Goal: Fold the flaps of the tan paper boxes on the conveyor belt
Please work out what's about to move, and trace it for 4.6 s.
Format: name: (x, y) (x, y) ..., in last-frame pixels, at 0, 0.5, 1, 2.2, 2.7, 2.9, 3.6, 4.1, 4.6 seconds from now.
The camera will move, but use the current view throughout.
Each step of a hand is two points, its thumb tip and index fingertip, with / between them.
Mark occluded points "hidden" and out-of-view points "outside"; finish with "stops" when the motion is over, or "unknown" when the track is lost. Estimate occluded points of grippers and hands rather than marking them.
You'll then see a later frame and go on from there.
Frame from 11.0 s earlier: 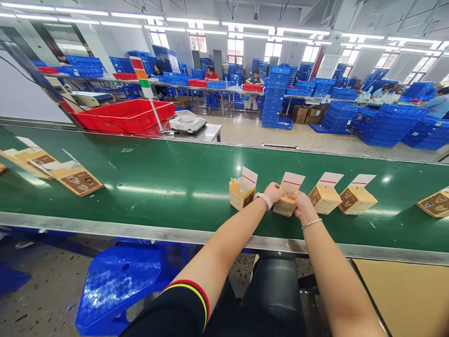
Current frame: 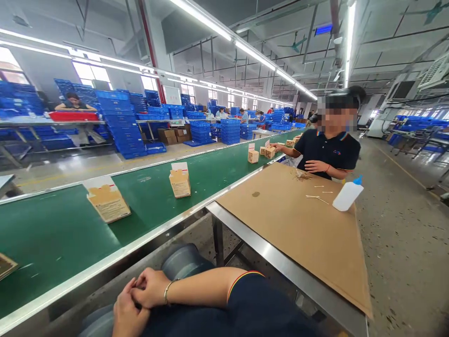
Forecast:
tan paper box: (180, 182) (180, 182) (180, 182) hidden (187, 183) (182, 183) (195, 183) (203, 184) (220, 166)
right hand: (128, 301)/(137, 290) (124, 315)/(127, 302) (132, 324)/(128, 311) unknown

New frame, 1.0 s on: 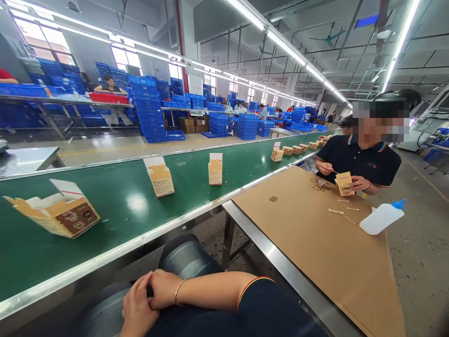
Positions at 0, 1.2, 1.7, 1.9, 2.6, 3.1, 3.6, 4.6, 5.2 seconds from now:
tan paper box: (215, 170) hidden (209, 182) (204, 182) (215, 182) (222, 183) (239, 166) (248, 155) hidden
tan paper box: (161, 178) (161, 178) (161, 178) (161, 178) (161, 178) (161, 178) (161, 178) (188, 148) (137, 163)
tan paper box: (62, 213) (62, 213) (62, 213) (62, 213) (62, 213) (62, 213) (62, 213) (62, 213) (112, 187)

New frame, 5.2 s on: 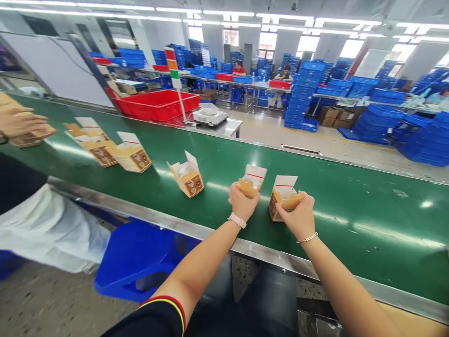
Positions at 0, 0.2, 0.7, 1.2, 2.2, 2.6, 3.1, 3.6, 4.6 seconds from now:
tan paper box: (283, 201) (259, 199) (270, 202) (282, 207) (317, 216) stops
tan paper box: (249, 184) (226, 182) (237, 187) (237, 187) (277, 197) (280, 200) (293, 203) (305, 206) (305, 206)
tan paper box: (187, 178) (187, 178) (187, 178) (187, 178) (187, 178) (187, 178) (187, 178) (266, 194) (288, 203)
left hand: (257, 196)/(240, 183) (238, 194)/(213, 181) (266, 207)/(272, 200) (282, 201)/(274, 191) (271, 204)/(273, 190) (278, 196)/(276, 194) (293, 204)/(288, 194) (260, 200)/(261, 186) (288, 200)/(285, 193)
right hand: (277, 205)/(296, 196) (257, 207)/(269, 196) (276, 210)/(272, 203) (285, 200)/(293, 198) (277, 203)/(281, 191) (285, 192)/(288, 199) (297, 197)/(304, 198) (264, 201)/(271, 187) (289, 197)/(293, 193)

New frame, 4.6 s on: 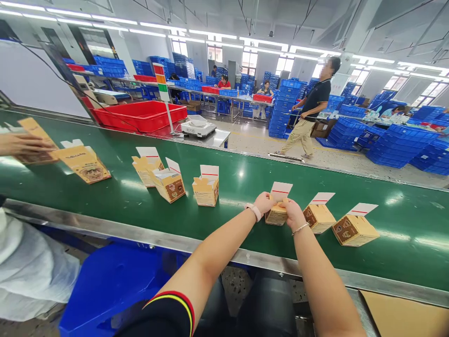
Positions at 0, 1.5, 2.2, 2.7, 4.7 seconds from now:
tan paper box: (278, 208) (424, 228) stops
tan paper box: (206, 188) (243, 193) (317, 212) stops
left hand: (277, 205)/(274, 199) (249, 187)/(244, 184) (256, 170)/(249, 181) (262, 176)/(262, 187) (242, 187)/(242, 197)
right hand: (277, 202)/(281, 198) (244, 188)/(248, 186) (321, 187)/(312, 185) (315, 176)/(304, 180) (319, 203)/(319, 208)

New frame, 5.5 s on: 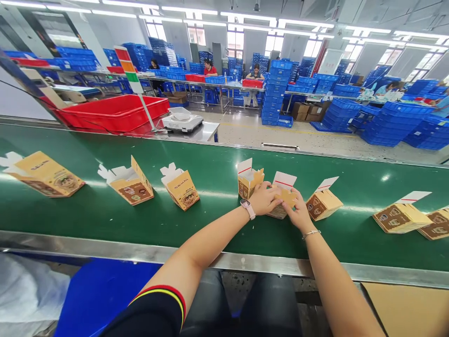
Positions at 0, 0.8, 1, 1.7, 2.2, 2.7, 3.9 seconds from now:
tan paper box: (282, 198) (298, 201) (301, 201) (315, 204) (308, 211) (311, 211) (338, 212)
tan paper box: (249, 182) (249, 182) (249, 182) (249, 182) (249, 182) (249, 182) (331, 189)
left hand: (279, 201)/(285, 196) (299, 198)/(291, 205) (301, 198)/(295, 196) (299, 206)/(297, 204) (309, 224)/(314, 204) (316, 223)/(315, 205) (340, 191)/(320, 177)
right hand: (281, 202)/(280, 197) (301, 193)/(303, 196) (303, 195)/(308, 197) (327, 195)/(327, 196) (310, 215)/(310, 207) (311, 219)/(308, 204) (327, 217)/(339, 216)

